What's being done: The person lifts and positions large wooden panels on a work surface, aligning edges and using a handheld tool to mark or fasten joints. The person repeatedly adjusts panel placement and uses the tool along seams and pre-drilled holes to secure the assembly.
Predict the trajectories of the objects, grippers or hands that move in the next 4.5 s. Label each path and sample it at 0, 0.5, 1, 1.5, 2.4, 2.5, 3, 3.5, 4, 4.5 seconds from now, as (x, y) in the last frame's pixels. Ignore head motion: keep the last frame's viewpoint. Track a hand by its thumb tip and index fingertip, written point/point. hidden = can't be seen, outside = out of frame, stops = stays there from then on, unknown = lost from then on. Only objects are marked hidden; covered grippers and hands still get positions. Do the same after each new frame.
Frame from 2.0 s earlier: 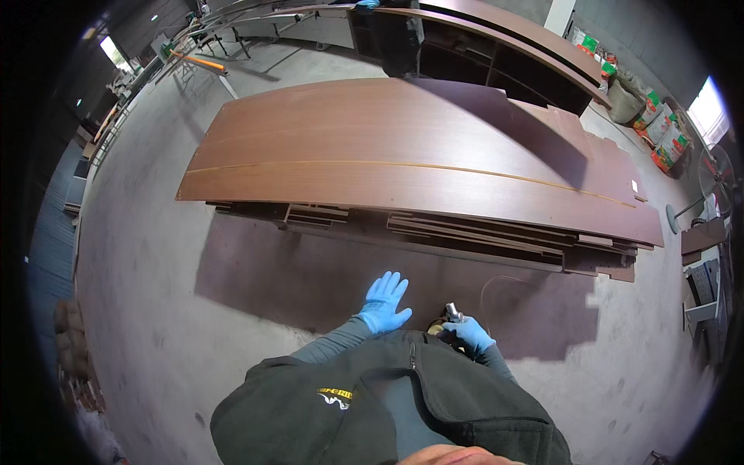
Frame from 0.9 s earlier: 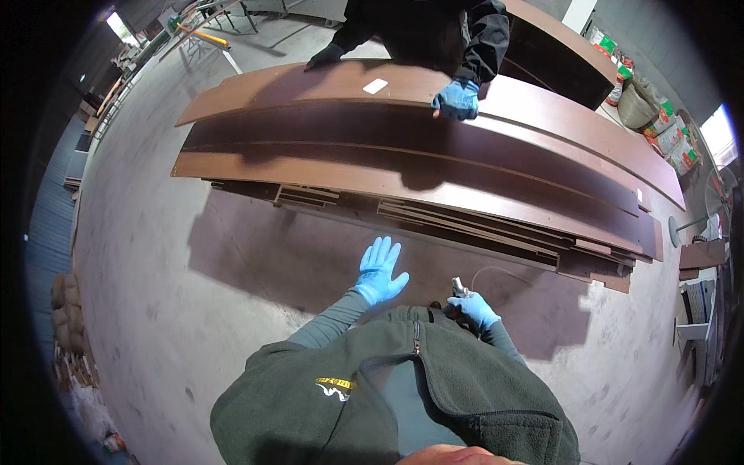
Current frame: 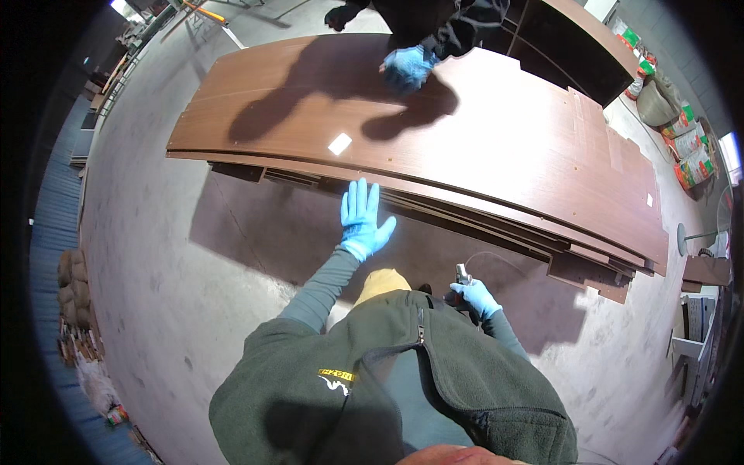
air blow gun with orange trigger and hose: (463, 280) (446, 181) (400, 151) (342, 123) (192, 133) (193, 126) (199, 108) (211, 85) (227, 89) (225, 75)
left hand: (391, 220)/(374, 184) (398, 163)/(389, 134) (402, 168)/(393, 138) (407, 167)/(399, 140) (246, 137)/(227, 131) (247, 138)/(228, 131) (205, 149)/(198, 142) (187, 156)/(190, 162) stops
right hand: (452, 284)/(451, 288) (437, 185)/(444, 198) (394, 158)/(398, 161) (351, 142)/(335, 135) (190, 137)/(197, 134) (191, 130)/(198, 127) (197, 116)/(204, 114) (206, 95)/(216, 93) (222, 87)/(231, 86) (220, 78)/(228, 76)

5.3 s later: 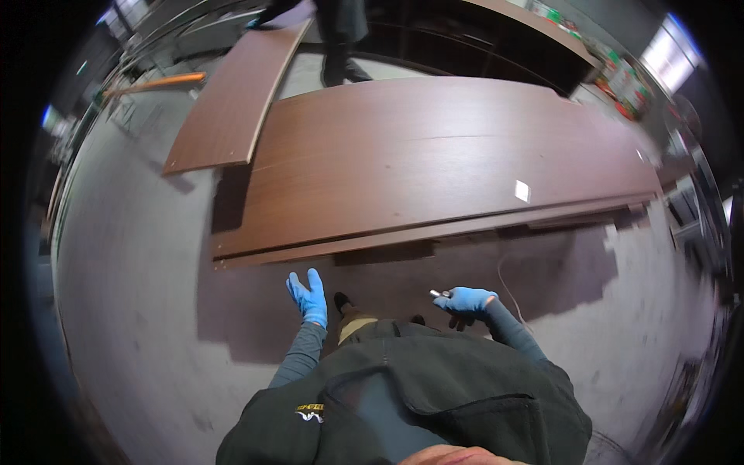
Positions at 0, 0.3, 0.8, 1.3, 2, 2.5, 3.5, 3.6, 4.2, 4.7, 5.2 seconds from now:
air blow gun with orange trigger and hose: (445, 298) (473, 318) (492, 336) (551, 316) (548, 297) (537, 278) (603, 241) (603, 238) (624, 218) (628, 207) (632, 216)
long plain brown wooden panel: (238, 93) (238, 93) (238, 93) (238, 93) (238, 93) (238, 93) (476, 208) (475, 210) (483, 219) (485, 219) (531, 202)
left hand: (314, 270)/(293, 271) (389, 270)/(367, 252) (440, 283)/(422, 264) (511, 283)/(489, 267) (505, 261)/(476, 245) (436, 218)/(395, 224) (398, 227)/(382, 233) (394, 228)/(381, 234) (409, 220)/(400, 239) (433, 228)/(421, 241) (428, 226)/(418, 235)
right hand: (436, 296)/(445, 311) (463, 316)/(462, 328) (489, 332)/(482, 337) (548, 310)/(540, 317) (544, 298)/(543, 306) (534, 278)/(532, 286) (599, 237)/(595, 241) (599, 233)/(596, 237) (621, 211)/(617, 216) (623, 205)/(622, 207) (629, 211)/(627, 213)

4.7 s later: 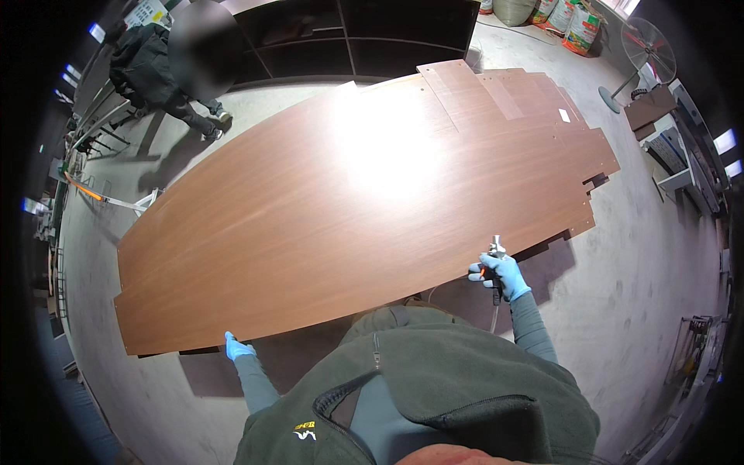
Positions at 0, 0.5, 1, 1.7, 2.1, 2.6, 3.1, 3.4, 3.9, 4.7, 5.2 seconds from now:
air blow gun with orange trigger and hose: (495, 256) (521, 256) (519, 254) (533, 249) (538, 241) (544, 239) (591, 218) (591, 215) (599, 184) (593, 186) (592, 183)
long plain brown wooden panel: (355, 256) (374, 253) (373, 245) (362, 252) (374, 261) (409, 234) (490, 196) (504, 181) stops
short grooved wooden panel with white label: hidden hidden hidden (515, 63) (515, 63) (515, 63) (515, 63) (515, 63) (515, 63) (535, 87) (530, 87)
left hand: (224, 330)/(232, 333) (223, 327)/(230, 328) (221, 328)/(227, 326) (260, 311)/(249, 343) (298, 301)/(278, 328) (292, 303)/(273, 327) (363, 231)/(326, 231) (438, 191)/(408, 175) (498, 151)/(483, 135) (578, 144)/(559, 133) (579, 146)/(556, 138)
right hand: (483, 255)/(483, 257) (513, 249)/(511, 250) (511, 249)/(509, 249) (523, 245)/(520, 246) (531, 243)/(523, 243) (534, 238)/(531, 241) (583, 215)/(577, 216) (587, 215)/(579, 215) (596, 180)/(590, 179) (588, 185)/(583, 185) (586, 182)/(582, 183)

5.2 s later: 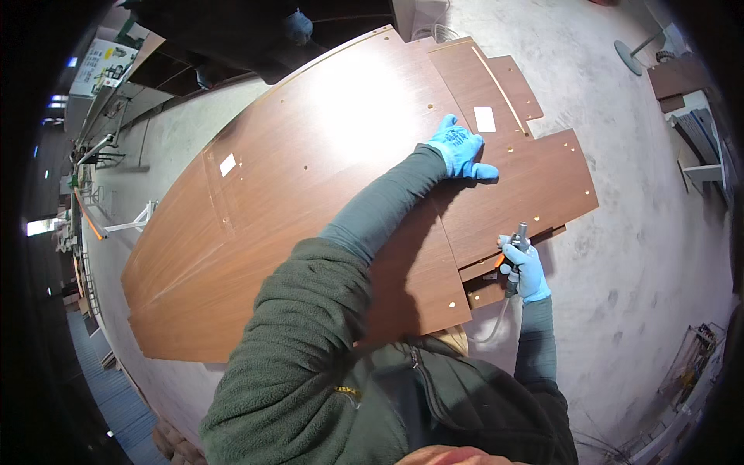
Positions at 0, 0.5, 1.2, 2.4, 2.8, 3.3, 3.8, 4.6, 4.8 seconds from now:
air blow gun with orange trigger and hose: (516, 245) (517, 245) (526, 240) (324, 182) (258, 277) (246, 274) stops
short grooved wooden panel with white label: (335, 128) (324, 130) (323, 132) (323, 132) (332, 124) (329, 99) (372, 138) (581, 254) (581, 272)
left hand: (498, 183)/(463, 162) (484, 142)/(470, 124) (367, 149)/(341, 124) (329, 215)/(356, 208) (267, 285)/(277, 285) (255, 205)/(278, 201) (306, 199)/(310, 186) (540, 295)/(540, 283) (549, 233)/(546, 204)
right hand: (505, 244)/(501, 239) (504, 238)/(505, 237) (513, 235)/(515, 225) (321, 177)/(326, 180) (416, 83)/(441, 84) (406, 33)/(419, 50) (522, 182)/(518, 196) (610, 306)/(594, 299) (606, 325)/(589, 322)

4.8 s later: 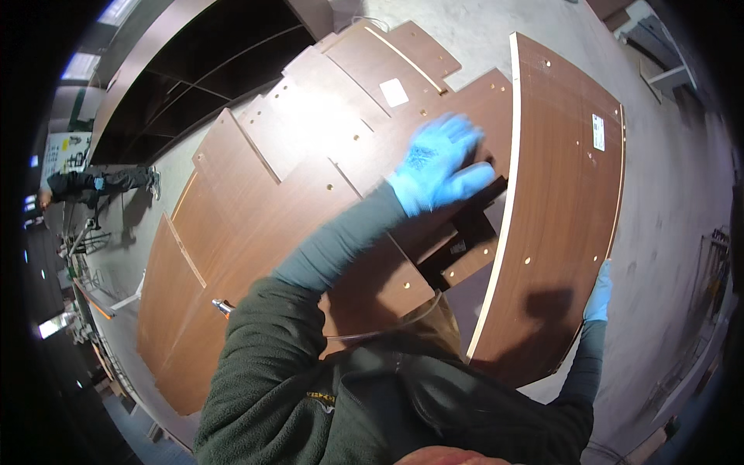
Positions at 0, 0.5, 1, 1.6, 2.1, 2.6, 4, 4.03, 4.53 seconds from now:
short grooved wooden panel with white label: (560, 209) (540, 234) (549, 208) (503, 146) (462, 97) (443, 94) (423, 118) (419, 119) (394, 102)
left hand: (489, 175)/(479, 145) (414, 143)/(376, 132) (414, 143)/(373, 140) (428, 152)/(384, 154) (437, 156)/(392, 160) (434, 157)/(393, 159) (346, 97)/(354, 115) (302, 68)/(312, 77) (238, 186)/(208, 154)
right hand: (608, 258)/(589, 260) (596, 268)/(578, 271) (603, 244)/(591, 245) (564, 153)/(554, 175) (518, 113)/(528, 133) (565, 194)/(573, 191) (531, 171)/(531, 188) (531, 172)/(531, 187) (533, 168)/(541, 166)

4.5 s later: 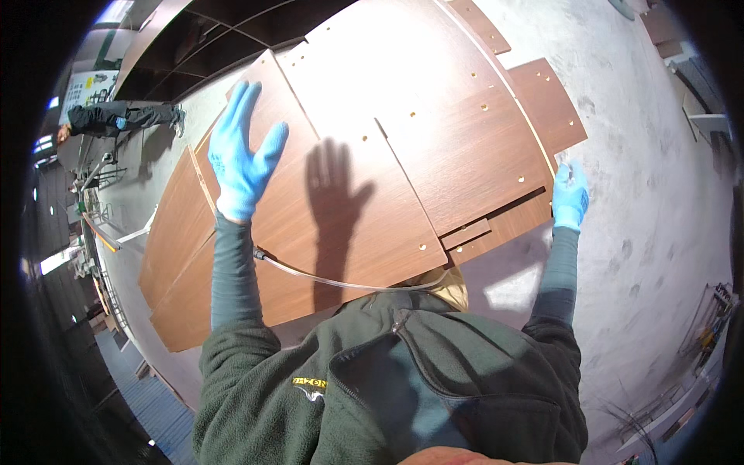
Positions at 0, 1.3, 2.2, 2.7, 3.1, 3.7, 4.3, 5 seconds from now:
air blow gun with orange trigger and hose: (258, 252) (242, 254) (232, 308) (211, 263) (403, 77) (359, 31) (413, 18) (436, 247)
left hand: (279, 122)/(253, 89) (280, 265)/(246, 252) (247, 274)/(244, 251) (226, 208)/(213, 202) (226, 212)/(215, 205) (224, 220)/(213, 212) (223, 223)/(214, 214) (224, 212)/(216, 205)
right hand: (564, 164)/(571, 164) (282, 237)/(278, 239) (257, 288)/(266, 286) (221, 223)/(236, 240) (389, 55)/(397, 72) (356, 23)/(366, 38) (402, 15)/(422, 36) (448, 234)/(466, 264)

